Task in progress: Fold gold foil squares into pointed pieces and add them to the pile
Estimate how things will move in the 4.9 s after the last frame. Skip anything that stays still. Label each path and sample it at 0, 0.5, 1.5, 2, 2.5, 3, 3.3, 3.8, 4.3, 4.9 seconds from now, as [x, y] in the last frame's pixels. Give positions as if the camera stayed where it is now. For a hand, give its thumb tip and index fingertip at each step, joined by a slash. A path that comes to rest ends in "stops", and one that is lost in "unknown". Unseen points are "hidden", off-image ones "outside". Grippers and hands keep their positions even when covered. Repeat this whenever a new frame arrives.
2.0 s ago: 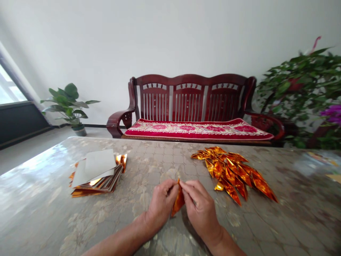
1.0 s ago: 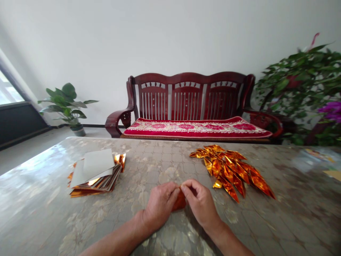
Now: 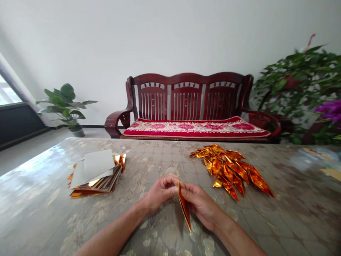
folded gold foil piece: [184, 206] [175, 175] [179, 183] [177, 183] [178, 184] [177, 183] [176, 186] [174, 188] [176, 189] [179, 189]
left hand: [182, 188]/[181, 189] [166, 169]/[164, 174] [173, 181]/[174, 182] [178, 183]/[179, 184] [176, 183]/[177, 184] [174, 184]/[177, 186] [178, 187]/[176, 190] [177, 190]/[177, 194] [176, 188]/[175, 192] [173, 182]/[177, 187]
right hand: [180, 189]/[176, 195] [195, 175]/[195, 180] [184, 181]/[185, 182] [186, 180]/[185, 175] [187, 180]/[188, 180] [183, 183]/[186, 179] [181, 183]/[186, 180] [181, 183]/[183, 185] [181, 186]/[182, 188] [186, 185]/[189, 193]

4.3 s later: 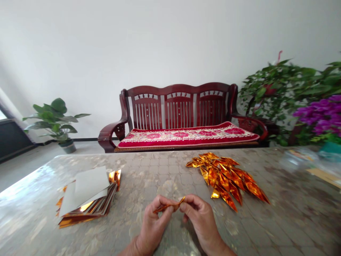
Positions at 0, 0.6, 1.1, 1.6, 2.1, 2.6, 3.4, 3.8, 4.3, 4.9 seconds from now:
left hand: [174, 204]/[174, 209] [171, 198]/[175, 203] [172, 200]/[174, 198] [165, 206]/[168, 205] [165, 205]/[169, 207] [168, 206]/[174, 207] [168, 206]/[173, 208] stops
right hand: [179, 202]/[180, 205] [183, 200]/[188, 209] [183, 197]/[185, 203] [184, 201]/[182, 204] [185, 202]/[186, 205] [185, 205]/[182, 209] [184, 207]/[178, 209] [183, 206]/[178, 208] [181, 209]/[177, 210] [181, 209]/[177, 211]

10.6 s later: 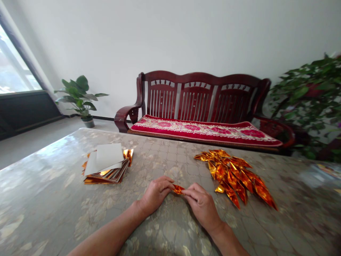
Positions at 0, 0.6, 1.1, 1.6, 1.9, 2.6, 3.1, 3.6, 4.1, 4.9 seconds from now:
left hand: [172, 188]/[176, 190] [170, 190]/[177, 184] [174, 192]/[176, 195] [177, 196]/[177, 199] [178, 197]/[178, 198] [176, 190]/[179, 191] [169, 187]/[175, 188] [172, 190]/[176, 191] [172, 189]/[174, 191] [173, 191]/[178, 193]
right hand: [185, 193]/[180, 193] [188, 191]/[181, 189] [181, 203]/[174, 195] [186, 202]/[176, 197] [183, 205]/[176, 197] [187, 195]/[178, 190] [191, 191]/[187, 185] [190, 190]/[186, 182] [190, 186]/[187, 178] [190, 190]/[186, 185]

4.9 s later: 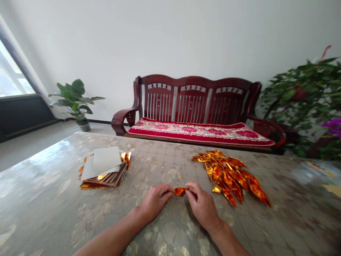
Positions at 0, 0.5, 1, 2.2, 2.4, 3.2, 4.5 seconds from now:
right hand: [188, 191]/[184, 187] [186, 196]/[181, 199] [182, 195]/[177, 198] [182, 195]/[177, 196] [182, 195]/[177, 195] [185, 196]/[180, 188] [184, 191]/[183, 180]

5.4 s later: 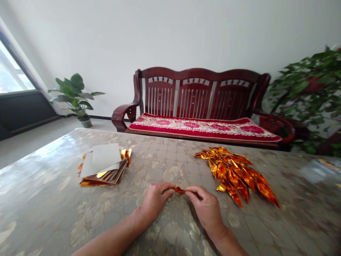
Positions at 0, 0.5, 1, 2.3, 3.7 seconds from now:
left hand: [172, 190]/[179, 190] [175, 196]/[180, 198] [174, 196]/[179, 197] [173, 192]/[180, 197] [169, 194]/[177, 197]
right hand: [188, 191]/[186, 192] [184, 196]/[182, 197] [183, 197]/[183, 201] [189, 196]/[182, 199] [188, 199]/[183, 199]

